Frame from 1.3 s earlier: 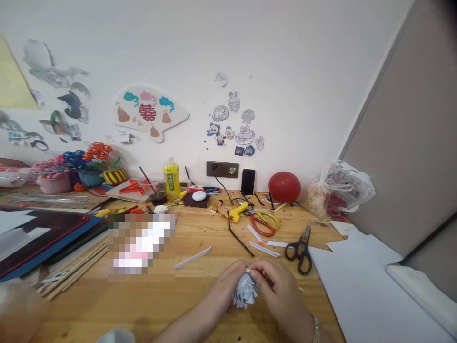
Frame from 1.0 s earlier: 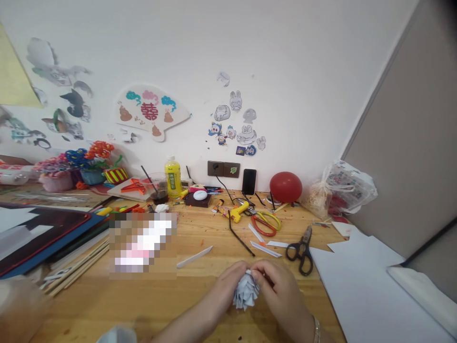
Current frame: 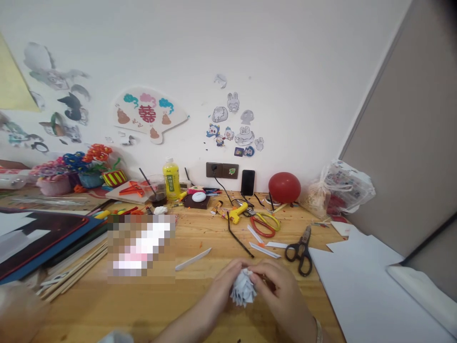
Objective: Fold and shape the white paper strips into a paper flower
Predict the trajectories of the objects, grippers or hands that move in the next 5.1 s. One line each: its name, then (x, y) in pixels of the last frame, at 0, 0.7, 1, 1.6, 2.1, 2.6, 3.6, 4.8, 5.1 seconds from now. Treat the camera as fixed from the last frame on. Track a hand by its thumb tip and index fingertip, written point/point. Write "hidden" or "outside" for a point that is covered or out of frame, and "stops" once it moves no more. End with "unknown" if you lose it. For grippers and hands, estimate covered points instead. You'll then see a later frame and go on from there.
thin wooden stick: hidden (260, 260) hidden hidden hidden hidden hidden (252, 267) (252, 268)
left hand: (245, 263)/(251, 272) (241, 257)/(250, 271) (243, 261)/(251, 284) (246, 266)/(253, 270) (245, 268)/(248, 274) (245, 271)/(250, 274) (245, 273)/(250, 275) (250, 264)/(250, 270) (250, 263)/(248, 273)
right hand: (252, 274)/(246, 276) (261, 266)/(253, 263) (251, 283)/(239, 271) (252, 274)/(242, 262) (251, 277)/(240, 266) (251, 273)/(247, 279) (252, 274)/(247, 280) (253, 266)/(253, 276) (252, 267)/(253, 279)

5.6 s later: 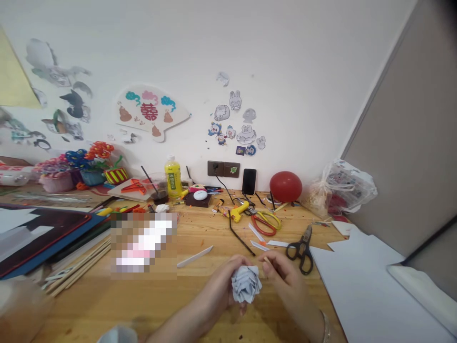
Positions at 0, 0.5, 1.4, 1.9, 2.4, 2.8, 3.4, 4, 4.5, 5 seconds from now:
white paper flower: (246, 284) (249, 277) (241, 282) (243, 288) (244, 284) (244, 287) (248, 293) stops
thin wooden stick: (263, 260) (259, 264) (263, 267) (264, 268) (257, 270) stops
left hand: (247, 260)/(251, 270) (243, 259)/(253, 263) (240, 247)/(249, 281) (245, 253)/(253, 277) (244, 257)/(249, 264) (245, 259)/(245, 269) (245, 267)/(247, 276) (245, 267)/(249, 275) (242, 268)/(246, 278) (241, 264)/(249, 277)
right hand: (260, 262)/(256, 268) (259, 263)/(254, 271) (257, 261)/(245, 265) (253, 266)/(251, 276) (257, 273)/(246, 272) (251, 272)/(251, 278) (259, 270)/(259, 279) stops

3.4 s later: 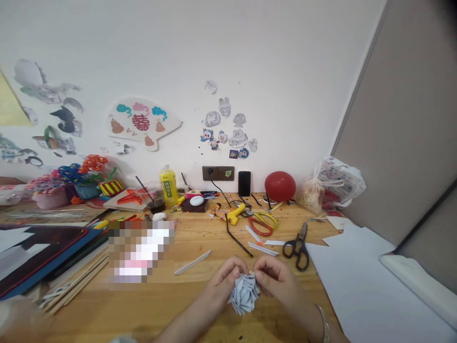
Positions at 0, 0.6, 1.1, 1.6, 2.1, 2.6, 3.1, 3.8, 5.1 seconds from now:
white paper flower: (244, 293) (245, 294) (242, 295) (243, 293) (242, 290) (243, 283) (244, 280) (243, 282) (247, 287)
left hand: (241, 269)/(245, 278) (240, 269)/(245, 276) (238, 269)/(244, 279) (237, 266)/(247, 278) (237, 264)/(247, 276) (238, 262)/(247, 269) (241, 263)/(247, 266) (242, 263)/(248, 268) (245, 265)/(251, 272)
right hand: (254, 271)/(255, 279) (252, 269)/(255, 278) (251, 270)/(254, 277) (252, 271)/(254, 279) (252, 276)/(252, 286) (259, 275)/(255, 280) (256, 278)/(251, 280) stops

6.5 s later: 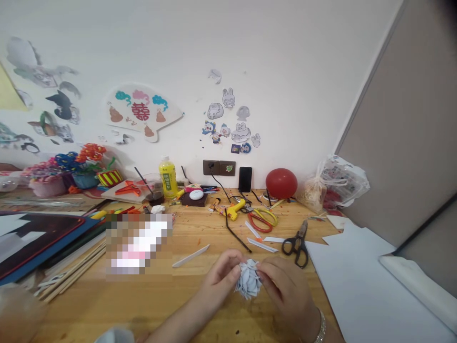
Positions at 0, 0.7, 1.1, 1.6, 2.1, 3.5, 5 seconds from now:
white paper flower: (248, 279) (248, 281) (248, 276) (244, 270) (245, 271) (248, 280) (247, 280)
left hand: (240, 268)/(244, 265) (243, 269)/(245, 267) (243, 264)/(244, 263) (240, 257)/(241, 257) (242, 259)/(242, 259) (245, 267)/(247, 267) (248, 264)/(250, 265)
right hand: (264, 276)/(255, 269) (259, 272)/(253, 275) (258, 263)/(254, 268) (264, 270)/(256, 268) (262, 273)/(255, 272) (254, 269)/(260, 275) (251, 269)/(255, 268)

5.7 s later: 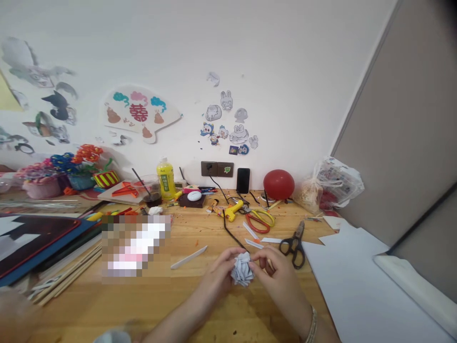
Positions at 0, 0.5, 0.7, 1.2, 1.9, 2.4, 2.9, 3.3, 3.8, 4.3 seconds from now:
white paper flower: (242, 270) (241, 273) (239, 265) (238, 259) (239, 268) (241, 271) (236, 260) (239, 259) stops
thin wooden stick: hidden hidden (254, 250) (254, 250) (254, 263) (253, 263) (253, 256) (249, 258) stops
left hand: (240, 259)/(245, 253) (239, 262)/(245, 258) (234, 257)/(240, 251) (247, 281)/(239, 243) (242, 277)/(242, 260) (241, 283)/(244, 261) (244, 277)/(235, 247) (236, 269)/(234, 245) (241, 270)/(237, 246) (242, 273)/(240, 248)
right hand: (251, 262)/(250, 265) (252, 265)/(250, 271) (262, 253)/(252, 256) (258, 254)/(247, 246) (252, 262)/(249, 267) (249, 262)/(259, 272) (254, 256)/(253, 262) (252, 260)/(243, 258) (252, 259)/(244, 259) (253, 263)/(245, 267)

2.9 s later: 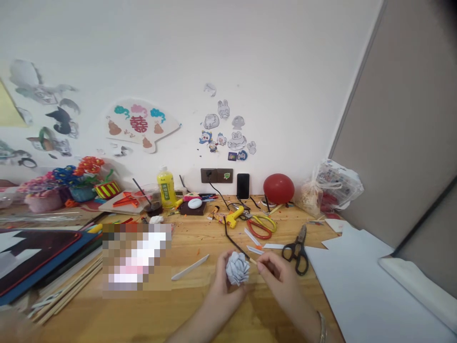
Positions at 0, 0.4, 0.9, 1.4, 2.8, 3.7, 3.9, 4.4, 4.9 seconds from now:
white paper flower: (238, 269) (241, 267) (242, 267) (243, 269) (245, 271) (244, 271) (244, 272) stops
thin wooden stick: (255, 263) (251, 266) (251, 266) (252, 268) (259, 272) (257, 269) (256, 271) (261, 272) hidden
left hand: (246, 286)/(237, 255) (238, 277)/(235, 252) (243, 278)/(239, 254) (245, 282)/(242, 256) (244, 286)/(244, 257) (237, 287)/(245, 261) stops
right hand: (256, 263)/(255, 270) (254, 268)/(245, 265) (254, 267)/(246, 267) (255, 271)/(248, 275) (266, 272)/(257, 269) (257, 266)/(253, 271) (255, 268)/(252, 274) (256, 268)/(252, 274) (257, 272)/(253, 274)

